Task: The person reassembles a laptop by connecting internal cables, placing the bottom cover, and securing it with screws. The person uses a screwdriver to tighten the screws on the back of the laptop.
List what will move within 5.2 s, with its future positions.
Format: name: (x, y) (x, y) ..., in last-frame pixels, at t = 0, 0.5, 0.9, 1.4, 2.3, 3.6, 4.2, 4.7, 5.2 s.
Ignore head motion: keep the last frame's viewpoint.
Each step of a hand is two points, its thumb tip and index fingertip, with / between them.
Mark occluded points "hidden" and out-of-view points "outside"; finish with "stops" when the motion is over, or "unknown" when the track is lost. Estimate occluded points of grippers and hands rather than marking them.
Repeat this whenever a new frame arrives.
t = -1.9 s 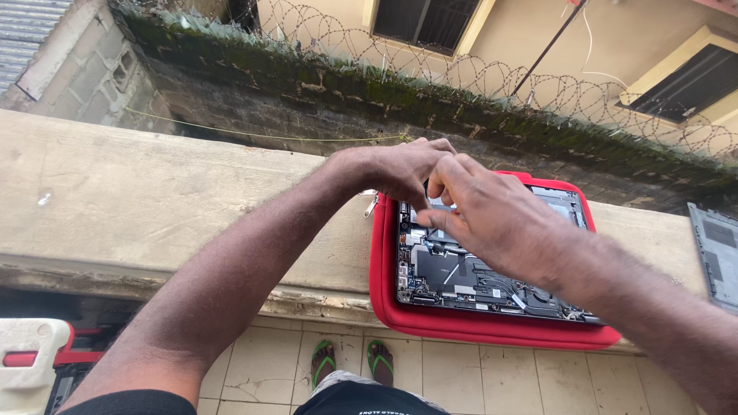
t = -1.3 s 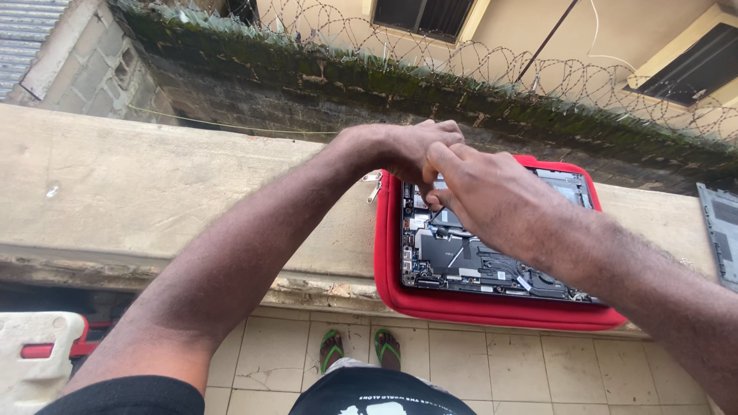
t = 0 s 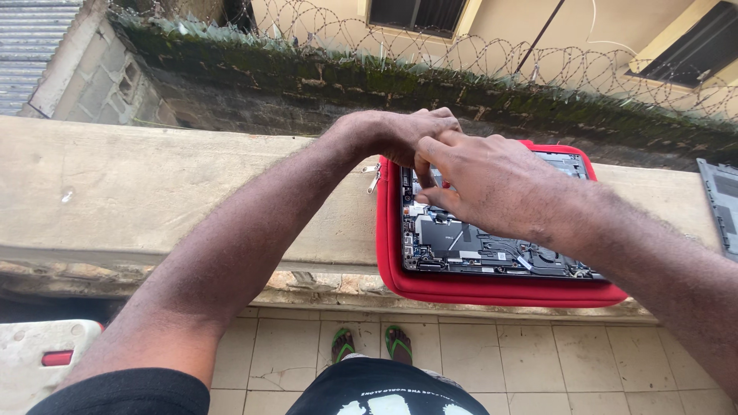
left hand: (427, 191)/(459, 143) (427, 196)/(456, 141) (431, 192)/(457, 140) (427, 202)/(453, 144) (429, 198)/(458, 147) (431, 209)/(455, 151) (422, 202)/(456, 154) (413, 190)/(451, 147) (419, 204)/(446, 149)
right hand: (421, 197)/(430, 174) (427, 182)/(429, 179) (425, 191)/(439, 185) (431, 190)/(445, 189) (425, 180)/(429, 179) (439, 184)/(435, 187) (432, 184)/(435, 171) (437, 190)/(429, 178) (429, 170)/(422, 166)

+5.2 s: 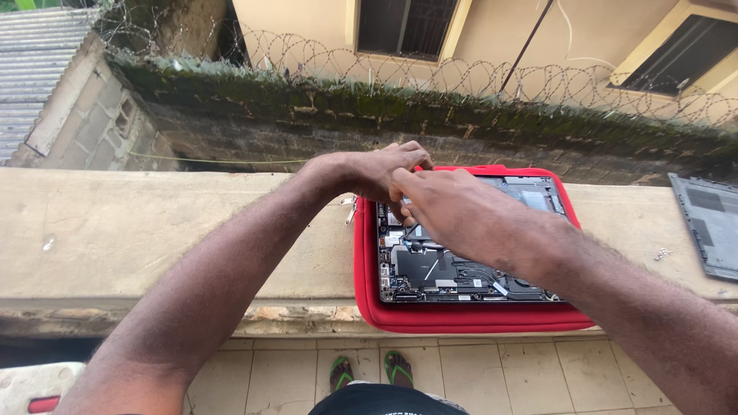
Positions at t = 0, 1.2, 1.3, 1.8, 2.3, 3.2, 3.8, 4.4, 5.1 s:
small thin screwdriver: (413, 229) (563, 225) (565, 227) (579, 210) (593, 216) (577, 205) (592, 210) (601, 217) (591, 213)
left hand: (404, 230)/(429, 174) (438, 263)/(470, 233) (442, 266)/(477, 229) (475, 252)/(478, 227) (560, 256)/(541, 200) (500, 277)/(447, 214) (548, 281)/(502, 206) (575, 252)/(530, 192) (473, 286)/(420, 217)
right hand: (405, 202)/(399, 197) (583, 231)/(571, 220) (575, 231)/(565, 222) (591, 219)/(585, 206) (608, 221)/(601, 211) (590, 208)/(584, 198) (603, 212)/(599, 202) (615, 219)/(612, 210) (604, 215)/(601, 207)

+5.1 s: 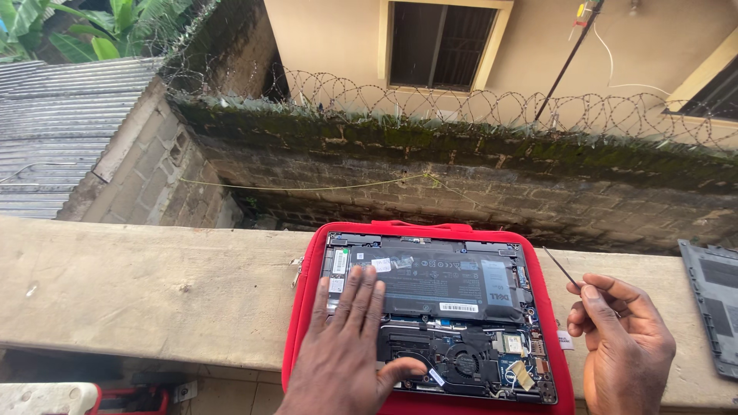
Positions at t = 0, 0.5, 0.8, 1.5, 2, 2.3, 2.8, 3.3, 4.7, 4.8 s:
open laptop with exposed internals: (427, 312) (427, 312) (427, 312) (427, 312) (422, 322) (423, 318) (428, 338) (457, 347) (427, 314) (426, 314)
small thin screwdriver: (578, 287) (572, 277) (542, 263) (660, 310) outside outside outside (527, 200) (401, 204) (402, 203)
left hand: (418, 371)/(376, 280) (434, 330)/(388, 251) (493, 376)/(478, 285) (433, 324)/(465, 303) (397, 244)/(395, 242) (419, 234)/(401, 230) (405, 241)/(395, 257) (383, 365)/(394, 323) (403, 390)/(417, 396) (396, 396)/(414, 400)
right hand: (593, 290)/(591, 280) (585, 282)/(584, 269) (558, 269)/(556, 257) (666, 317)/(644, 316) outside outside (568, 395)/(561, 372) (496, 212)/(499, 225) (384, 229)/(388, 224) (388, 224)/(388, 218)

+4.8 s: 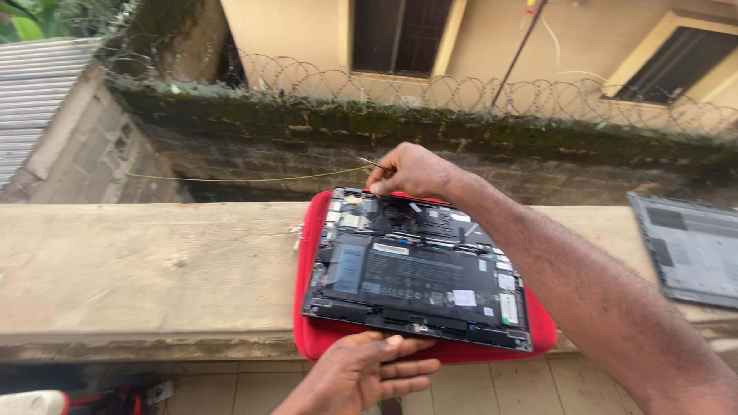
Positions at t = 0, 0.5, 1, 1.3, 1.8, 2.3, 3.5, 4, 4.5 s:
small thin screwdriver: (384, 169) (534, 234) (541, 308) (540, 298) (534, 278) (531, 280) (526, 278) (526, 277) (565, 286)
left hand: (395, 338)/(410, 342) (480, 368)/(451, 302) (438, 373)/(416, 286) (392, 343)/(362, 268) (401, 321)/(348, 254) (439, 282)/(396, 226) (412, 267)/(394, 225) (411, 259)/(390, 215) (413, 273)/(383, 231)
right hand: (372, 189)/(371, 185) (509, 234)/(505, 235) (517, 295)/(520, 281) (515, 289)/(523, 282) (511, 276)/(517, 268) (514, 272)/(513, 264) (508, 272)/(507, 268) (509, 271)/(507, 269) (551, 275)/(534, 265)

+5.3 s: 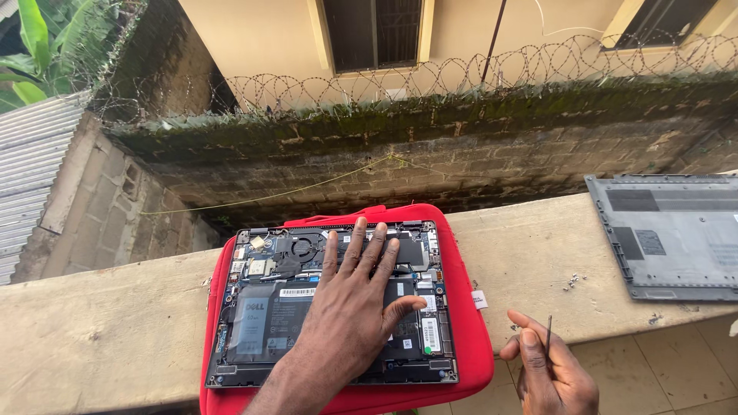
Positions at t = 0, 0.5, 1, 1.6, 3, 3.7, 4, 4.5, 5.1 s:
small thin screwdriver: (548, 346) (584, 340) (573, 338) (590, 321) (524, 297) (498, 279) (497, 276) stops
left hand: (422, 303)/(390, 244) (505, 410)/(511, 399) (425, 414)/outside (326, 286)/(333, 269) (247, 290)/(254, 274) (382, 354)/(384, 335) (460, 355)/(442, 321) (469, 344)/(441, 301) (457, 315)/(425, 278)
right hand: (527, 335)/(517, 316) (558, 326)/(544, 306) (549, 324)/(538, 307) (575, 301)/(564, 281) (512, 294)/(513, 279) (495, 297)/(496, 283) (494, 294)/(495, 280) (496, 294)/(496, 280) (501, 295)/(500, 284)

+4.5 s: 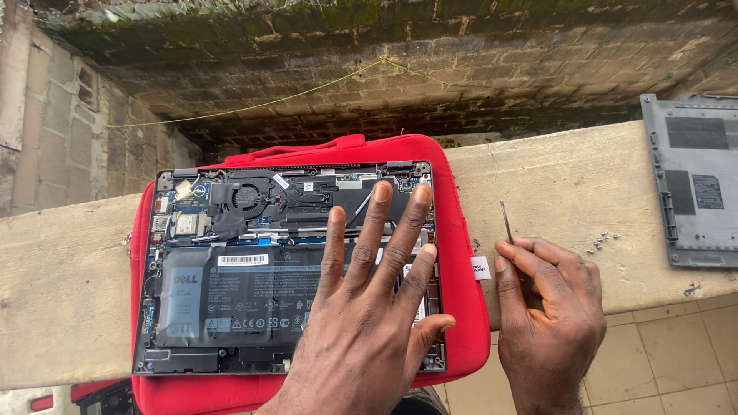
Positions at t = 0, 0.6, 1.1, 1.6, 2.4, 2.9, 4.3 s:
small thin screwdriver: (511, 242) (517, 243) (514, 242) (514, 244) (503, 248) (508, 266) hidden
dark laptop bottom cover: (700, 182) (700, 182) (700, 182) (700, 182) (700, 182) (700, 182) (362, 237)
left hand: (459, 331)/(430, 269) (449, 299)/(413, 239) (443, 314)/(424, 280) (467, 306)/(434, 240) (230, 245)/(229, 227) (136, 262)/(141, 257) (13, 212)/(194, 161)
right hand: (503, 262)/(505, 246) (508, 263)/(510, 250) (504, 261)/(507, 247) (501, 261)/(507, 247) (494, 261)/(505, 241) outside (427, 345)/(430, 372)

